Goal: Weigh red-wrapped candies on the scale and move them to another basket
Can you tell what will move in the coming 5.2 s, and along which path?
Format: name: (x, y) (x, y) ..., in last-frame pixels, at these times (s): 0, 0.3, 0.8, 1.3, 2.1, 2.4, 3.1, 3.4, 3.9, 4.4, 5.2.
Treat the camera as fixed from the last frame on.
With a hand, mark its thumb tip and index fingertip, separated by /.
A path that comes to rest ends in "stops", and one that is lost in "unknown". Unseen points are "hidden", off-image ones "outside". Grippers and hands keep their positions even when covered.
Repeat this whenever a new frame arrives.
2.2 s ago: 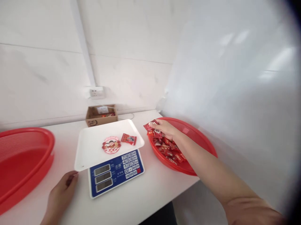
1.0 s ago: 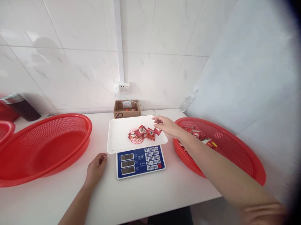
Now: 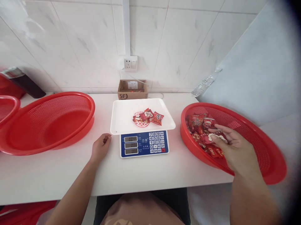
bunch of red-and-white candy packets: (146, 115) (146, 115) (146, 115) (146, 115) (146, 115) (146, 115) (149, 114) (149, 116) (139, 103) (78, 113) (75, 126)
red candy packet with white label: (213, 138) (207, 133) (164, 119) (149, 123) (149, 123) (149, 123) (149, 123) (150, 121) (139, 104) hidden hidden
left hand: (110, 138)/(111, 137) (111, 138)/(111, 137) (110, 137)/(110, 136) (110, 137)/(111, 136) (111, 137)/(111, 137) (101, 134)/(100, 130) (154, 118)/(152, 111) (153, 125)/(154, 116) (141, 105)/(140, 94) (87, 104)/(78, 95) (161, 117)/(154, 112)
right hand: (211, 134)/(214, 125) (209, 130)/(209, 120) (164, 120)/(165, 108) (180, 129)/(179, 123) (176, 145)/(174, 150) (175, 144)/(172, 147) (175, 146)/(171, 145) stops

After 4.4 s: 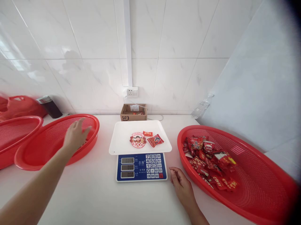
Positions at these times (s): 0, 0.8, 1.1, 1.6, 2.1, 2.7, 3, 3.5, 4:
round red-and-white candy pack: (138, 140) (138, 140) (140, 150) (122, 138) (56, 145) hidden hidden hidden hidden
square red candy packet with dark logo: (156, 141) (155, 138) (153, 140) (132, 127) (68, 128) hidden hidden hidden hidden
bunch of red-and-white candy packets: (85, 133) (80, 144) (80, 144) (80, 144) (80, 144) hidden hidden hidden hidden
bunch of red candy packets: hidden hidden hidden hidden hidden hidden (199, 163) (206, 157) (174, 133)
left hand: (93, 125)/(88, 118) (157, 139)/(152, 134) (157, 140)/(152, 135) (137, 126)/(134, 126) (76, 122)/(67, 122) unknown
right hand: (171, 171)/(169, 170) (171, 171)/(168, 171) (171, 171)/(168, 171) (171, 171)/(168, 171) (171, 172)/(169, 171) (199, 173)/(192, 166) (203, 175)/(197, 154) (211, 163)/(204, 156) (173, 129)/(171, 124)

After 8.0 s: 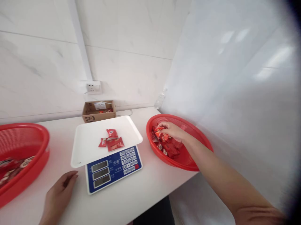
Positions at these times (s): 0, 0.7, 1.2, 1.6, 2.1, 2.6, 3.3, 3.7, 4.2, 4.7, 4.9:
handful of small orange-red candies: (162, 133) (121, 129) (107, 141) stops
small orange-red candy: hidden hidden hidden hidden hidden (175, 144) (166, 132) (123, 132) (117, 138) stops
left hand: (74, 178)/(74, 175) (73, 179)/(76, 176) (74, 179)/(76, 176) (74, 179)/(76, 177) (74, 179)/(76, 177) (75, 177)/(75, 176) (75, 178)/(76, 176) (73, 179)/(76, 177) (74, 179)/(77, 178) outside (4, 180)/outside
right hand: (159, 132)/(157, 131) (119, 129)/(116, 123) (119, 135)/(114, 128) (130, 145)/(127, 141) (145, 137)/(142, 132) (175, 146)/(173, 145) (162, 136)/(163, 136) (124, 134)/(123, 130) (144, 164)/(144, 167) (145, 162)/(143, 164) (144, 162)/(142, 164)

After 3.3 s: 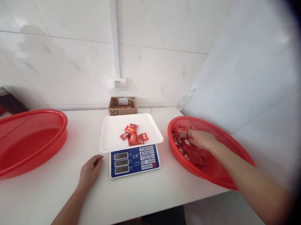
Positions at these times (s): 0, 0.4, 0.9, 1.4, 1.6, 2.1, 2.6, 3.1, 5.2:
bunch of red candy packets: (132, 135) (132, 135) (132, 135) (132, 135) (132, 135) (132, 135) (136, 137) (136, 135) (70, 144)
handful of small orange-red candies: (131, 133) (131, 133) (131, 133) (131, 133) (131, 133) (131, 133) (132, 133) (113, 115) hidden
small orange-red candy: (190, 134) (145, 127) (138, 132) (138, 132) (138, 132) (138, 132) hidden hidden hidden
red plastic basket: (27, 141) (27, 141) (27, 141) (10, 145) (22, 144) (41, 145) stops
left hand: (101, 159)/(102, 158) (100, 160)/(102, 159) (101, 160)/(103, 159) (56, 145)/(48, 141) (59, 148)/(52, 147) (131, 145)/(130, 129) (146, 136)/(137, 134) (121, 108)/(116, 118) (85, 126)/(77, 125)
right hand: (186, 138)/(187, 138) (148, 129)/(146, 126) (164, 162)/(163, 166) (164, 161)/(162, 162) (163, 161)/(160, 162) (163, 161)/(159, 162) (164, 162)/(159, 162) (164, 162)/(159, 162) (161, 163)/(158, 163)

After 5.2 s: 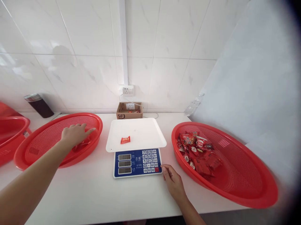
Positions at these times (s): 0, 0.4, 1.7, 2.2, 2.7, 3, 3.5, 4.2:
large red snack packet with picture: hidden hidden (185, 137) (194, 121) (145, 124) (137, 128) (138, 131) (138, 131)
dark red candy packet with white label: hidden hidden hidden hidden hidden hidden (144, 121) (125, 137)
left hand: (96, 127)/(90, 126) (128, 140)/(133, 137) unknown
right hand: (164, 168)/(161, 168) (164, 172)/(160, 172) (186, 144)/(186, 132) (190, 122)/(194, 121) (146, 123)/(147, 123) (138, 126)/(138, 125) (142, 125)/(140, 122) (137, 138)/(136, 128)

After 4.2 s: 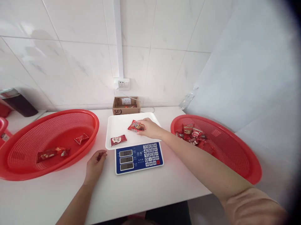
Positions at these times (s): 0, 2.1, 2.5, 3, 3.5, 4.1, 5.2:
pair of small red candies: hidden hidden hidden (177, 134) (182, 130) (145, 130) (143, 132)
right hand: (137, 133)/(135, 123) (184, 135)/(181, 134) (189, 140)/(187, 140) (174, 140)/(176, 137) (182, 131)/(180, 131) (148, 128)/(144, 125) (202, 145)/(192, 139)

